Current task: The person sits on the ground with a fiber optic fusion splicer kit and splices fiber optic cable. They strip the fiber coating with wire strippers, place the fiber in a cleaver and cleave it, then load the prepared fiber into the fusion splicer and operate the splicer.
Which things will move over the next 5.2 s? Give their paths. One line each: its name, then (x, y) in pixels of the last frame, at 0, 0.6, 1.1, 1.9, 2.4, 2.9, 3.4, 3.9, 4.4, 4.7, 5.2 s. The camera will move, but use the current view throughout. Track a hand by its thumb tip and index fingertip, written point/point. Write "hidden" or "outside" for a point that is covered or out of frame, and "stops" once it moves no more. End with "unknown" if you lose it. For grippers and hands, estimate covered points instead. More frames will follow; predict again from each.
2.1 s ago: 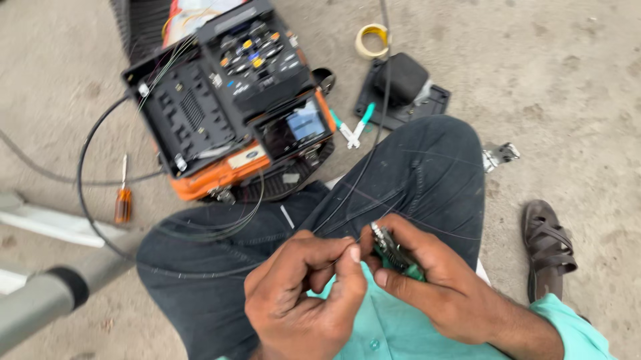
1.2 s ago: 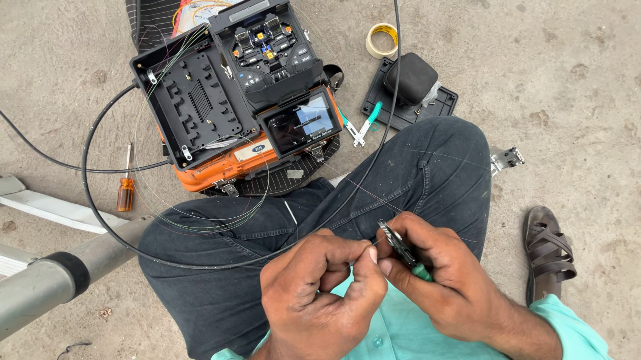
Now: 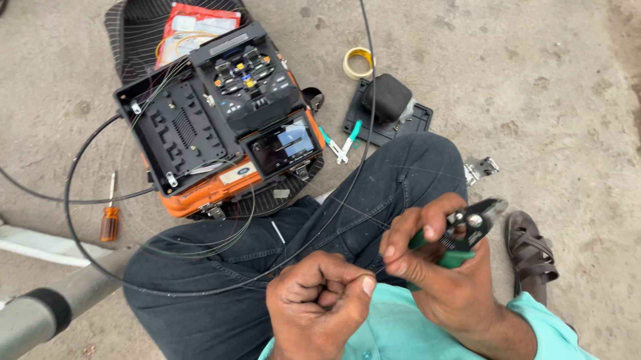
green-handled wire strippers: (459, 232) (418, 202) (423, 206) stops
silver fiber cleaver: (480, 170) (480, 170) (475, 171) (489, 193) (347, 244) (354, 245) (355, 246) (349, 248) (348, 252) (344, 254) (351, 254)
thin optical fiber strand: (377, 273) (329, 268) (332, 266) (338, 261) (329, 280) (339, 270) (330, 274) (325, 272) (335, 276) (325, 281) hidden
left hand: (366, 280)/(360, 285) (325, 266)/(322, 260) unknown
right hand: (396, 264)/(433, 237) (444, 209)/(459, 185) (454, 169)/(478, 160) (515, 217)/(492, 169) (353, 286)/(339, 209) (358, 286)/(347, 212) (359, 263)/(351, 213) (354, 277)/(341, 215) (357, 296)/(340, 214) (354, 303)/(334, 227) (357, 295)/(336, 216)

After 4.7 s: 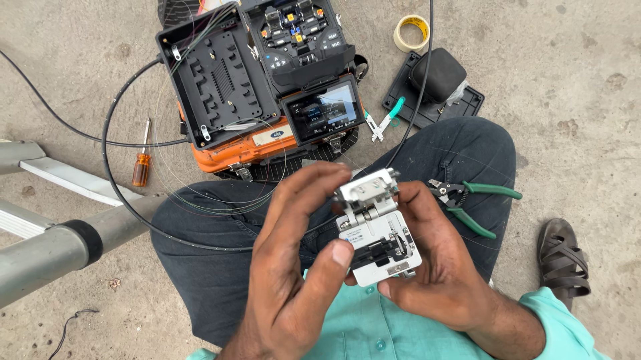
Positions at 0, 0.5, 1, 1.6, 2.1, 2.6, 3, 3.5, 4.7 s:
silver fiber cleaver: (377, 234) (386, 235) (386, 243) (385, 223) (421, 207) (331, 255) (335, 239) stops
thin optical fiber strand: (359, 258) hidden hidden (365, 248) (331, 259) (260, 182) (243, 56) (259, 43) (258, 34)
left hand: (343, 248)/(338, 187) (402, 311)/(390, 255) (407, 286)/(393, 232) (355, 255)/(338, 205) (314, 246)/(311, 243) (247, 188)/(243, 183) (237, 67)/(235, 63) (255, 52)/(254, 42) (253, 45)/(250, 32)
right hand: (388, 286)/(376, 203) (392, 278)/(381, 192) (390, 294)/(386, 180) (405, 276)/(386, 182) (424, 248)/(415, 164) (359, 258)/(326, 237) (382, 239)/(351, 205) outside outside

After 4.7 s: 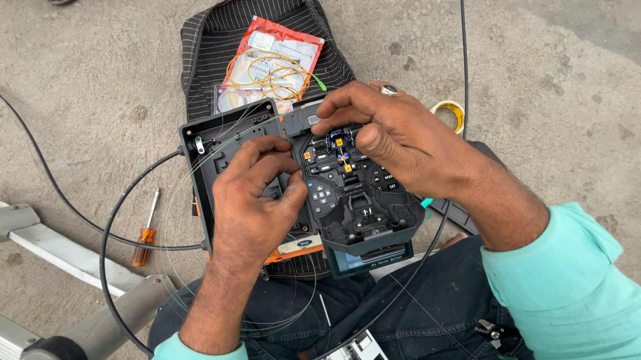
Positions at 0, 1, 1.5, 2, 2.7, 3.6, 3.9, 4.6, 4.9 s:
green-handled wire strippers: (501, 338) (501, 338) (501, 338) (501, 338) outside outside outside outside outside
silver fiber cleaver: (356, 350) (356, 350) (356, 350) (372, 358) hidden outside stops
thin optical fiber strand: hidden hidden (442, 324) (442, 324) (442, 324) (467, 299) (483, 299) (444, 304) (451, 329)
left hand: (296, 177)/(295, 165) (292, 176)/(288, 165) outside outside (541, 333)/(564, 317) outside outside outside outside
right hand: (366, 142)/(327, 113) (449, 152)/(382, 114) outside/(484, 340) outside outside outside outside outside outside

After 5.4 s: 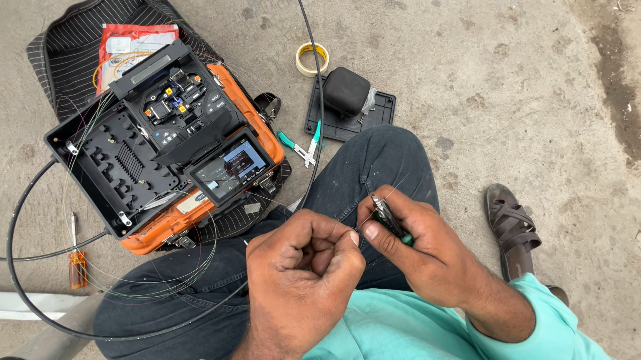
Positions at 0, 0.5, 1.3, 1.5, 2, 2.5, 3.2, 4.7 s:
green-handled wire strippers: (391, 220) (393, 221) (429, 193) (442, 207) (488, 174) (405, 175) stops
silver fiber cleaver: (275, 272) (275, 272) (275, 272) (275, 272) (275, 272) (275, 272) (315, 279) (403, 227)
thin optical fiber strand: (361, 226) (359, 227) (361, 259) (368, 249) (360, 252) (339, 223) (338, 213) (379, 266)
left hand: (353, 239)/(348, 246) (352, 240)/(345, 247) (353, 263)/(342, 269) (359, 256)/(350, 260) (349, 259)/(342, 261) (298, 247)/(295, 240) (290, 248)/(287, 243) (378, 274)/(375, 260)
right hand: (365, 228)/(366, 230) (366, 228)/(373, 230) (391, 202)/(393, 202) (398, 245)/(421, 213) (418, 178)/(454, 175) (312, 272)/(310, 246) (319, 281)/(306, 255) (419, 258)/(393, 189)

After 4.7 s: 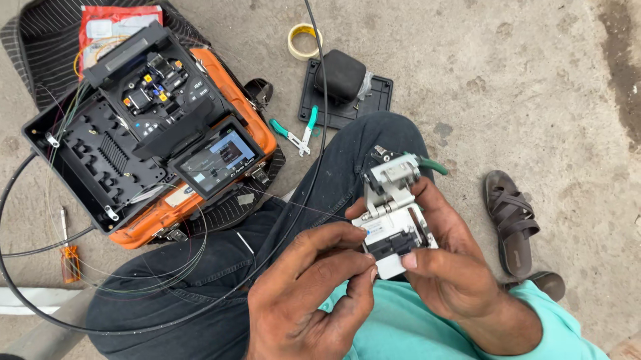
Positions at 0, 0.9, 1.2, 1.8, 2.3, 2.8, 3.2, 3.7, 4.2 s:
silver fiber cleaver: (395, 225) (403, 223) (405, 223) (401, 225) (397, 227) (418, 224) (429, 220) (436, 223) (447, 195)
thin optical fiber strand: (376, 256) (378, 247) (380, 248) (371, 250) (385, 249) hidden hidden hidden (404, 222)
left hand: (369, 272)/(367, 258) (376, 266)/(370, 251) (378, 267)/(375, 255) (372, 262)/(354, 227) (363, 262)/(376, 233) (399, 273)/(392, 209) (421, 281)/(412, 232) (433, 262)/(420, 195) (403, 232)/(395, 194)
right hand: (413, 255)/(387, 181) (402, 267)/(397, 185) (405, 261)/(398, 189) (400, 246)/(395, 187) (402, 279)/(394, 192) (401, 269)/(399, 189) (433, 285)/(416, 179) (394, 267)/(410, 175) (446, 243)/(434, 162)

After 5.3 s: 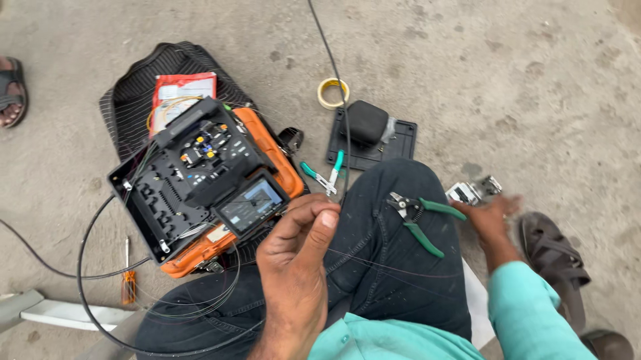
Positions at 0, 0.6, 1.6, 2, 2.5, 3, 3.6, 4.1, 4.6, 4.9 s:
silver fiber cleaver: (473, 192) (418, 199) hidden hidden hidden hidden hidden hidden hidden hidden
thin optical fiber strand: (340, 205) (270, 187) (241, 124) (235, 127) (230, 127) (227, 127) (227, 127) hidden hidden hidden
left hand: (332, 219)/(334, 210) (283, 212)/(270, 181) (182, 126)/(183, 114) (189, 127)/(188, 118) (190, 126)/(187, 119) (194, 127)/(187, 119) (166, 129)/(160, 118) (184, 182)/(170, 171) (173, 173)/(168, 167) (173, 173)/(168, 166)
right hand: (452, 193)/(498, 181) (283, 203)/(273, 183) (250, 124)/(244, 117) (244, 127)/(239, 120) (239, 129)/(232, 120) (236, 131)/(228, 120) (237, 130)/(229, 120) (197, 150)/(181, 132) (192, 165)/(181, 153) (185, 151)/(181, 143)

